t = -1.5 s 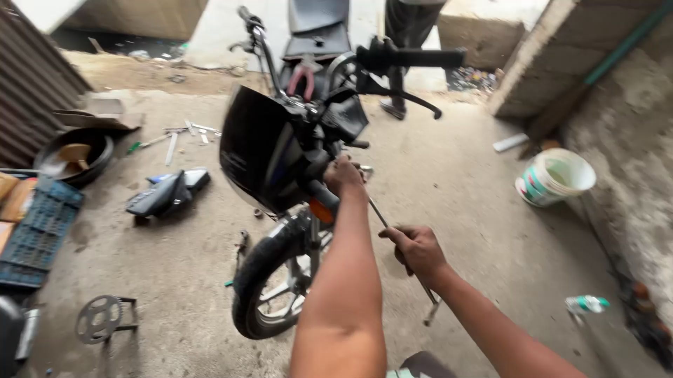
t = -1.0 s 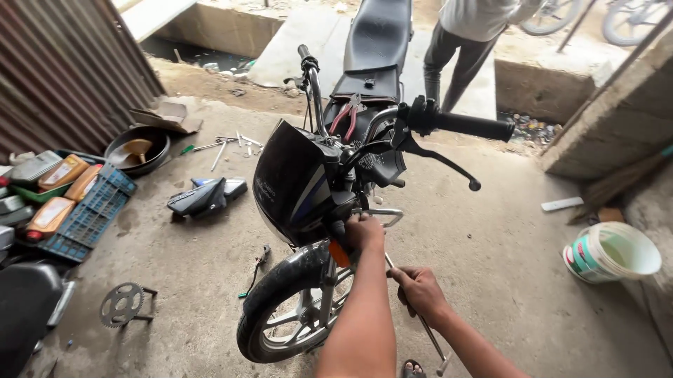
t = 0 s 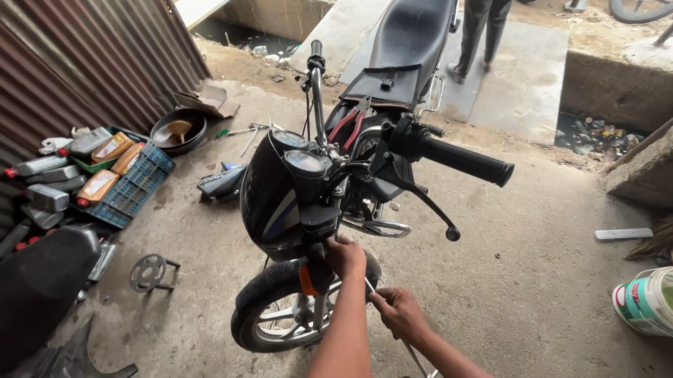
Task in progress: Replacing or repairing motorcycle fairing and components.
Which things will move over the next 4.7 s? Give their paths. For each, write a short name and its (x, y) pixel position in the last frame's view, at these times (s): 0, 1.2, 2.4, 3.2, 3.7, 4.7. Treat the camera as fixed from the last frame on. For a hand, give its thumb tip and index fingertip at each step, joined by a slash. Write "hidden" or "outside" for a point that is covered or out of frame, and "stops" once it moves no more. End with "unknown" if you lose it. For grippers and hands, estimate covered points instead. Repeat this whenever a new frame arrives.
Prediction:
metal T-handle socket wrench: (389, 313) (347, 239) (316, 243) (301, 275) (331, 209) (343, 233)
black headlight fairing with blue stripe: (273, 200) (259, 198) (249, 211) (234, 217) (246, 200) (260, 197)
left hand: (341, 237)/(334, 236) (227, 229)/(241, 240) (229, 258)/(236, 259) (225, 265)/(226, 260) (228, 277)/(230, 270) (251, 247)/(246, 244)
right hand: (371, 294)/(366, 304) (328, 241)/(329, 233) (349, 248)/(349, 243) (385, 302)/(385, 299) (353, 236)/(359, 241) (323, 236)/(323, 230)

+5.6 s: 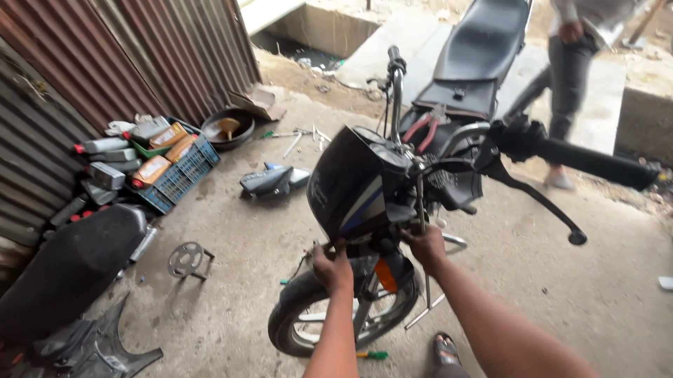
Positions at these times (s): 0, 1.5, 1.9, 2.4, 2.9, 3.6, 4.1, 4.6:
metal T-handle socket wrench: (425, 247) (434, 239) (429, 244) (429, 245) (430, 244) (431, 242) (350, 274) (372, 283)
left hand: (342, 239)/(334, 247) (313, 216)/(338, 241) (313, 214)/(337, 232) (314, 206)/(331, 234) (322, 219)/(348, 234) (328, 230)/(339, 249) (327, 237)/(344, 261) (326, 230)/(359, 259)
right hand: (400, 232)/(401, 230) (409, 235)/(411, 230) (407, 238)/(409, 235) (409, 238)/(411, 239) (410, 235)/(411, 236) (411, 231)/(410, 232) (349, 285)/(350, 285) (363, 280)/(364, 278)

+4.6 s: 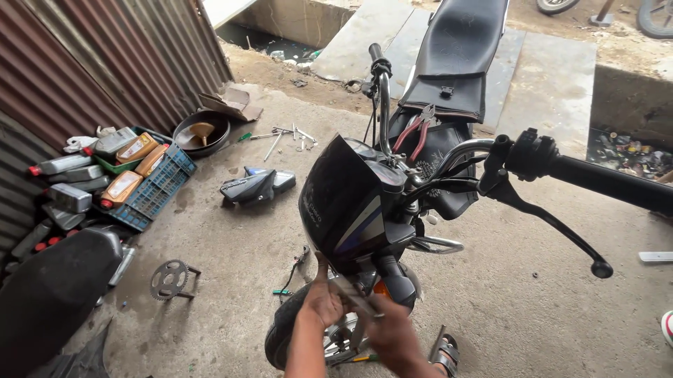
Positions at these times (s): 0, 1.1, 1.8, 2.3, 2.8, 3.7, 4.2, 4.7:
metal T-handle socket wrench: (368, 311) (443, 266) (431, 249) (419, 244) (412, 241) (415, 264) (457, 341) (466, 371)
black headlight fairing with blue stripe: (343, 204) (333, 193) (337, 193) (332, 194) (334, 195) (334, 192) (333, 199) (327, 200)
left hand: (314, 255)/(352, 282) (375, 239)/(366, 240) (385, 243)/(368, 239) (380, 244)/(363, 240) (384, 245)/(361, 241) (397, 245)/(365, 244) (396, 252)/(355, 253) (393, 255)/(363, 258)
right hand: (358, 310)/(359, 306) (416, 259)/(415, 255) (407, 246)/(406, 246) (397, 241)/(399, 246) (396, 240)/(398, 242) (414, 238)/(408, 251) (443, 321)/(441, 334) outside

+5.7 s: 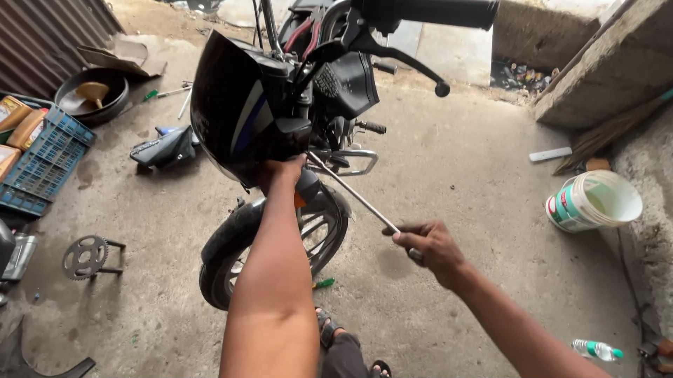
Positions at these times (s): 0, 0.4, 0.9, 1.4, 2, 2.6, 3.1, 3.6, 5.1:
metal T-handle socket wrench: (363, 202) (365, 200) (365, 192) (361, 193) (345, 205) (328, 211) (341, 208) (333, 205) (326, 196)
right hand: (395, 239)/(387, 237) (401, 233)/(393, 233) (403, 222)/(395, 221) (394, 226)/(389, 223) (369, 239)/(357, 240) (339, 239)/(327, 242) (359, 235)/(359, 250) (346, 232)/(343, 236) (339, 231)/(337, 238)

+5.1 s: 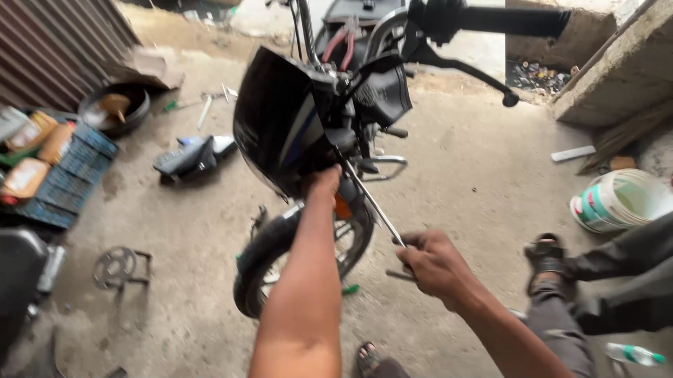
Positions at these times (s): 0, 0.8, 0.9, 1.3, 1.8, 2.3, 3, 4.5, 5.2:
metal T-handle socket wrench: (379, 212) (392, 213) (395, 216) (407, 209) (415, 211) (408, 222) (410, 225) (408, 223) (398, 217)
black headlight fairing with blue stripe: (278, 121) (288, 120) stops
left hand: (339, 164)/(315, 170) (343, 170)/(316, 178) (345, 169)/(321, 172) (343, 215)/(350, 221) (382, 183)/(397, 192) (372, 181)/(375, 191) (373, 182)/(367, 194) (375, 220)/(367, 194) (368, 181)/(359, 188)
right hand: (396, 247)/(391, 253) (412, 252)/(402, 253) (414, 253)/(403, 251) (438, 244)/(424, 242) (465, 218)/(443, 227) (450, 252)/(442, 287) (459, 256)/(458, 278) (467, 257)/(453, 286) (435, 265)/(445, 240)

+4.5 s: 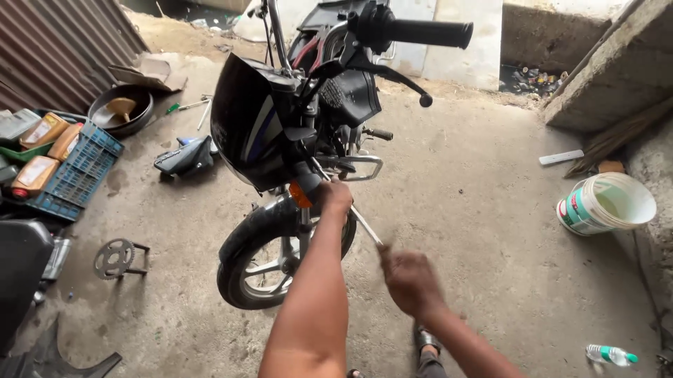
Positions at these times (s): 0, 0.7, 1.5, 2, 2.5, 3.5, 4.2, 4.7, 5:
metal T-handle socket wrench: (359, 216) (348, 211) (352, 209) (345, 204) (344, 201) (351, 205) (358, 207) (355, 197) (355, 202)
left hand: (339, 214)/(334, 190) (331, 178)/(325, 184) (340, 173)/(335, 181) (343, 173)/(336, 180) (351, 190)/(352, 203) (355, 189)/(351, 198) stops
right hand: (387, 246)/(380, 274) (360, 253)/(373, 230) (395, 232)/(420, 202) (372, 242)/(360, 215) (367, 235)/(369, 237) (355, 237)/(369, 253) (415, 238)/(408, 262) (389, 234)/(398, 263) (396, 242)/(409, 249)

